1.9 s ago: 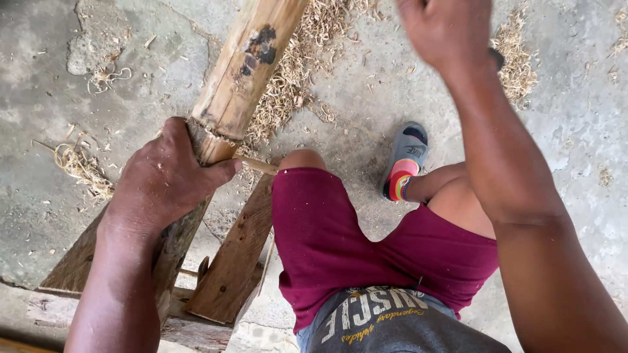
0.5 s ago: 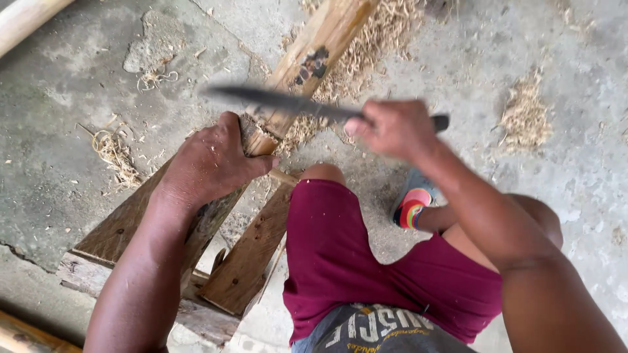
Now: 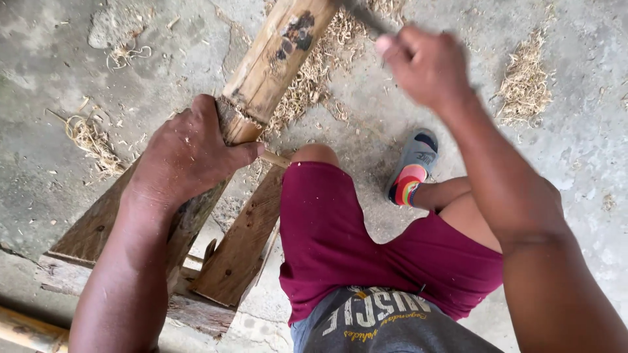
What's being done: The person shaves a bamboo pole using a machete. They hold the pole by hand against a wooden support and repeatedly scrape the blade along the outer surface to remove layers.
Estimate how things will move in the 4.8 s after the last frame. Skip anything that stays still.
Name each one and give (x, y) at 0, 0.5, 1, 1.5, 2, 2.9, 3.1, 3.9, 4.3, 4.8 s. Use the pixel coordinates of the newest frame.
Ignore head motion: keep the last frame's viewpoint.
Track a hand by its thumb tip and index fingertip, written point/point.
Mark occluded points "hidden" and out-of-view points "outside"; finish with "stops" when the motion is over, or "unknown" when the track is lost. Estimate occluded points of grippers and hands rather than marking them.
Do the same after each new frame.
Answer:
machete with black handle: (359, 12) (375, 13) (391, 14) (317, 62) (297, 92) (365, 43) (343, 34) (329, 42) (321, 46) (293, 75)
left hand: (248, 150)/(225, 126) (243, 148)/(220, 121) (254, 155)/(214, 134) (253, 157)/(218, 132) (252, 158)/(217, 133) (254, 153)/(212, 127) (251, 150)/(217, 131) (255, 151)/(214, 128) (254, 149)/(212, 129) (254, 149)/(207, 124)
right hand: (374, 57)/(398, 68) (419, 8)/(424, 14) (378, 46)/(392, 59) (349, 80)/(372, 87) (343, 93)/(369, 95) (363, 66)/(386, 73) (366, 63)/(384, 75) unknown

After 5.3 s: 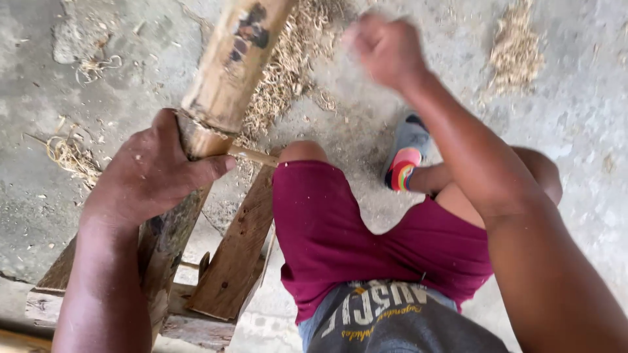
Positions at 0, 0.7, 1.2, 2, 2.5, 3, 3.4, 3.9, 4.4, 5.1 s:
machete with black handle: (265, 79) (263, 85) (302, 33) (301, 44) (301, 51) (284, 71) (272, 87) (310, 6) (287, 90) (302, 80)
bamboo pole with dark spots: (216, 108) (215, 115) (213, 116) (208, 120) (205, 130) (228, 112) (220, 112) (225, 103) (235, 109) (228, 107)
left hand: (228, 166)/(189, 136) (221, 171)/(205, 137) (227, 171)/(185, 143) (219, 175)/(182, 139) (221, 180)/(205, 163) (238, 160)/(194, 140) (226, 152)/(188, 127) (230, 159)/(203, 135) (248, 152)/(201, 125) (236, 155)/(198, 131)
right hand: (349, 47)/(367, 50) (319, 89)/(346, 89) (331, 63)/(357, 65) outside/(372, 17) (316, 69)/(352, 71) outside (313, 105)/(348, 102) (335, 58)/(370, 70) (326, 91)/(358, 84) (337, 82)/(370, 84)

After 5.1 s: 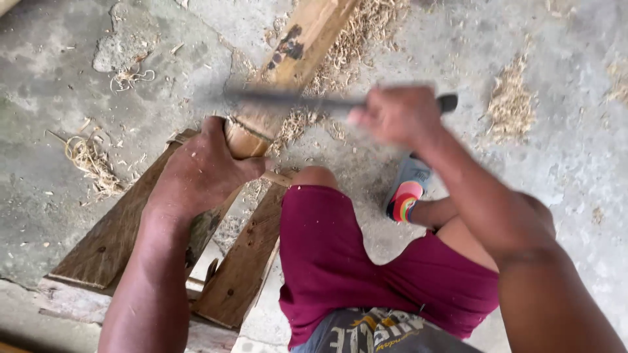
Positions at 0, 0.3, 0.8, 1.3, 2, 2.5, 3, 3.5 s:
machete with black handle: (324, 103) (315, 117) (399, 8) (320, 86) (331, 81) (363, 25) (342, 54) (342, 62)
bamboo pole with dark spots: (259, 118) (261, 100) (261, 109) (253, 105) (262, 112) (254, 116) stops
left hand: (262, 160)/(228, 136) (260, 160)/(227, 137) (257, 156)/(253, 145) (260, 155)/(236, 136) (263, 151)/(226, 133) (260, 161)/(220, 140) (256, 162)/(229, 139) (256, 162)/(223, 137)
right hand: (355, 108)/(383, 112) (353, 105)/(378, 107) (393, 39)/(410, 55) (356, 106)/(384, 106) (354, 104)/(387, 109) (371, 66)/(399, 76) (367, 86)/(399, 92) (376, 69)/(400, 69)

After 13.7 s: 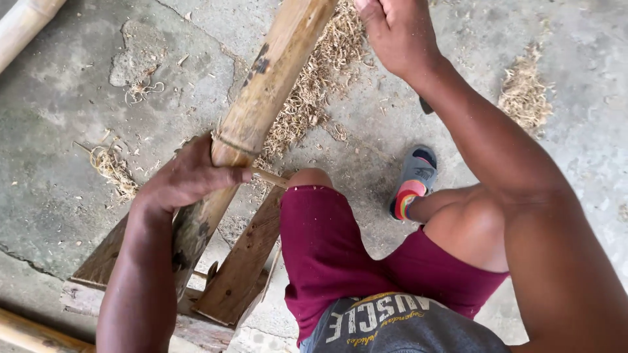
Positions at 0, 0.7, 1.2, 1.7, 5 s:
machete with black handle: hidden (268, 136) (273, 136) (270, 135) (315, 56)
bamboo pole with dark spots: (243, 129) (236, 162) (237, 164) (238, 164) (250, 128)
left hand: (250, 178)/(243, 147) (239, 140)/(244, 125) (234, 128)/(247, 126) (233, 142)/(251, 132) (260, 174)/(237, 153)

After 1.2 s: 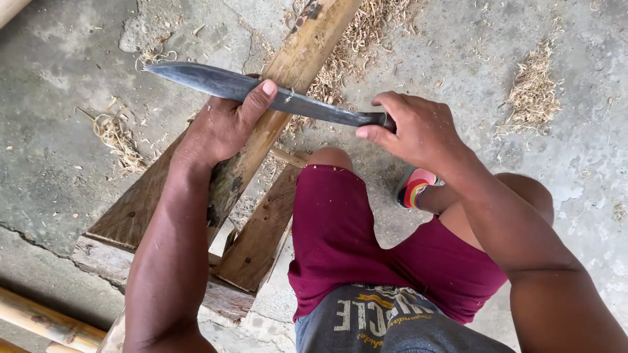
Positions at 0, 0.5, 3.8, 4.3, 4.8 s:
machete with black handle: (299, 105) (295, 105) (342, 39) (373, 34) hidden
bamboo pole with dark spots: (263, 127) (266, 125) (278, 95) (285, 91) (280, 86)
left hand: (271, 85)/(273, 94) (272, 96)/(279, 99) (283, 140)/(259, 121) (288, 137)/(279, 130) (289, 129)/(274, 118)
right hand: (357, 136)/(376, 100) (370, 122)/(386, 109) (361, 53)/(365, 54) (380, 41)/(376, 39) outside/(419, 2)

